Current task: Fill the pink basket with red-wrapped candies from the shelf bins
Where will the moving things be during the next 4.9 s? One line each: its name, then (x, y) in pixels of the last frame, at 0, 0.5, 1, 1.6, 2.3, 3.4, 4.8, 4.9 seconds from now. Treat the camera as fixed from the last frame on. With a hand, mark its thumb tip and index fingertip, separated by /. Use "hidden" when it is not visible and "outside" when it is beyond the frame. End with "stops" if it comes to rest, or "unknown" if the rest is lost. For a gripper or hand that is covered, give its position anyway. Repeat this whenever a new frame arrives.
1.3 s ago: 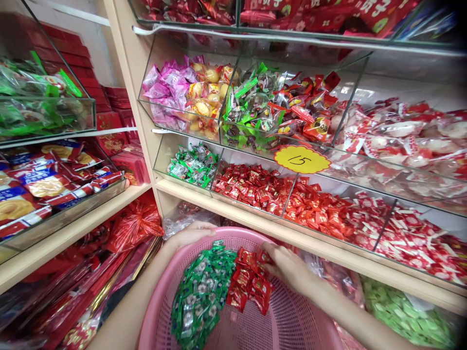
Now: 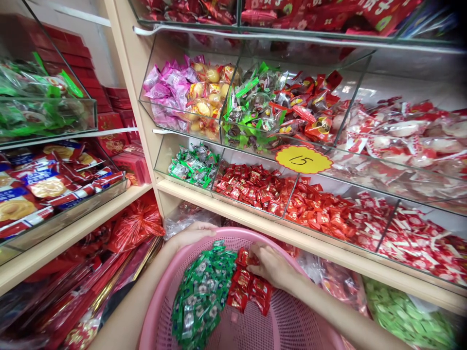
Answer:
pink plastic basket: (239, 294) (240, 293) (240, 294) (239, 290) (240, 287) (237, 281) (235, 270) (236, 271)
right hand: (251, 266)/(252, 257) (248, 261)/(252, 255) (268, 265)/(267, 263) (251, 215)/(250, 213) (251, 203)/(250, 200) (238, 187)/(236, 179) (241, 188)/(240, 186) (242, 187)/(240, 185)

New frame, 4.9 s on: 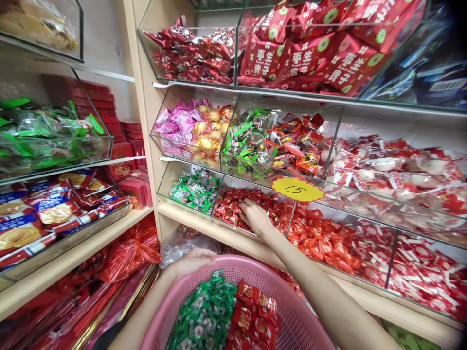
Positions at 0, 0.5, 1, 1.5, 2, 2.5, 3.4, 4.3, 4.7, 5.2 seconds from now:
pink plastic basket: (236, 308) (238, 310) (238, 313) (238, 325) (239, 332) stops
handful of red-wrapped candies: hidden (238, 210) (239, 207) (246, 210) (268, 304) (263, 309) (268, 306) (250, 297) stops
right hand: (242, 212)/(240, 210) (239, 221)/(231, 217) (235, 220)/(236, 214) (242, 218)/(243, 217) (269, 314)/(270, 309) (270, 321)/(265, 312) (268, 313)/(270, 306) (248, 304)/(254, 296) (249, 297)/(255, 294) (249, 299)/(255, 296)

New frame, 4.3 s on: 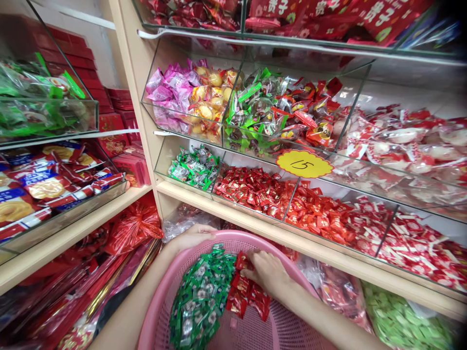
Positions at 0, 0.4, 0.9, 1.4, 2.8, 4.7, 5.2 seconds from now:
handful of red-wrapped candies: (248, 265) (248, 265) (247, 264) (247, 265) (247, 278) (255, 278) (255, 278)
right hand: (247, 271)/(252, 264) (247, 265)/(253, 263) (247, 267)/(252, 264) (248, 271)/(249, 256) (253, 279)/(248, 275) (268, 272)/(270, 271) (259, 196)/(259, 195)

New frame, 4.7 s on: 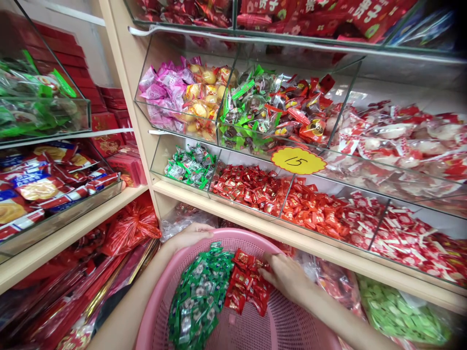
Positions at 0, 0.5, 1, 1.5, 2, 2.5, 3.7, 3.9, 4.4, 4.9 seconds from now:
pink plastic basket: (236, 295) (236, 288) (237, 287) (237, 287) (236, 286) (236, 283) stops
right hand: (265, 268)/(267, 267) (255, 194)/(255, 192) (256, 198)/(259, 190) (260, 192)/(261, 188) (251, 193)/(253, 192) (251, 193)/(253, 191) (253, 200)/(250, 194) (251, 201)/(247, 194) (253, 203)/(248, 193) (251, 203)/(245, 190)

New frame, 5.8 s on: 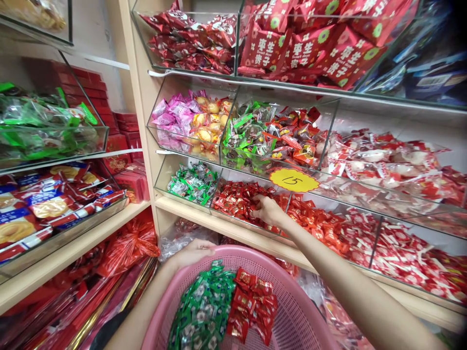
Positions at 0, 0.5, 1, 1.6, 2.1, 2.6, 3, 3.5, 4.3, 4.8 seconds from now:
pink plastic basket: (239, 302) (239, 303) (239, 311) (240, 316) (240, 318) (240, 318) (240, 318) (240, 311) stops
handful of red-wrapped candies: (256, 206) (250, 206) (251, 201) (256, 265) (246, 281) (247, 286) (251, 280) (248, 266) (246, 270) (246, 273)
right hand: (251, 214)/(252, 200) (243, 213)/(247, 201) (247, 209)/(248, 193) (262, 274)/(253, 263) (249, 293)/(244, 281) (247, 300)/(242, 285) (250, 292)/(247, 279) (247, 277)/(247, 264) (247, 278)/(246, 267) (248, 275)/(249, 270)

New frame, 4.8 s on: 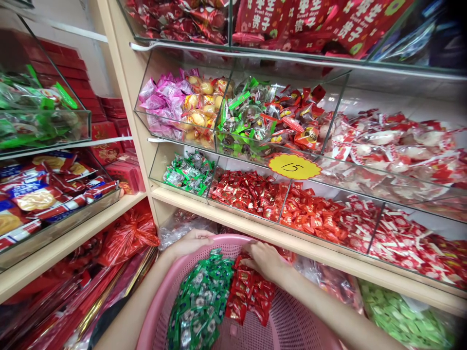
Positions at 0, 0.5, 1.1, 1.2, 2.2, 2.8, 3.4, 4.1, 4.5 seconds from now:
pink plastic basket: (237, 297) (238, 291) (238, 289) (238, 289) (237, 285) (236, 282) (237, 280) (237, 292) (237, 296)
handful of red-wrapped candies: hidden hidden (240, 192) (239, 192) (232, 196) (229, 191) (231, 195) (238, 189) (257, 252)
right hand: (245, 262)/(247, 258) (245, 195)/(246, 195) (238, 195)/(240, 194) (238, 195)/(239, 193) (233, 204)/(230, 200) (224, 197)/(226, 197) (224, 200)/(227, 202) (231, 191)/(230, 184) (256, 257)/(249, 245)

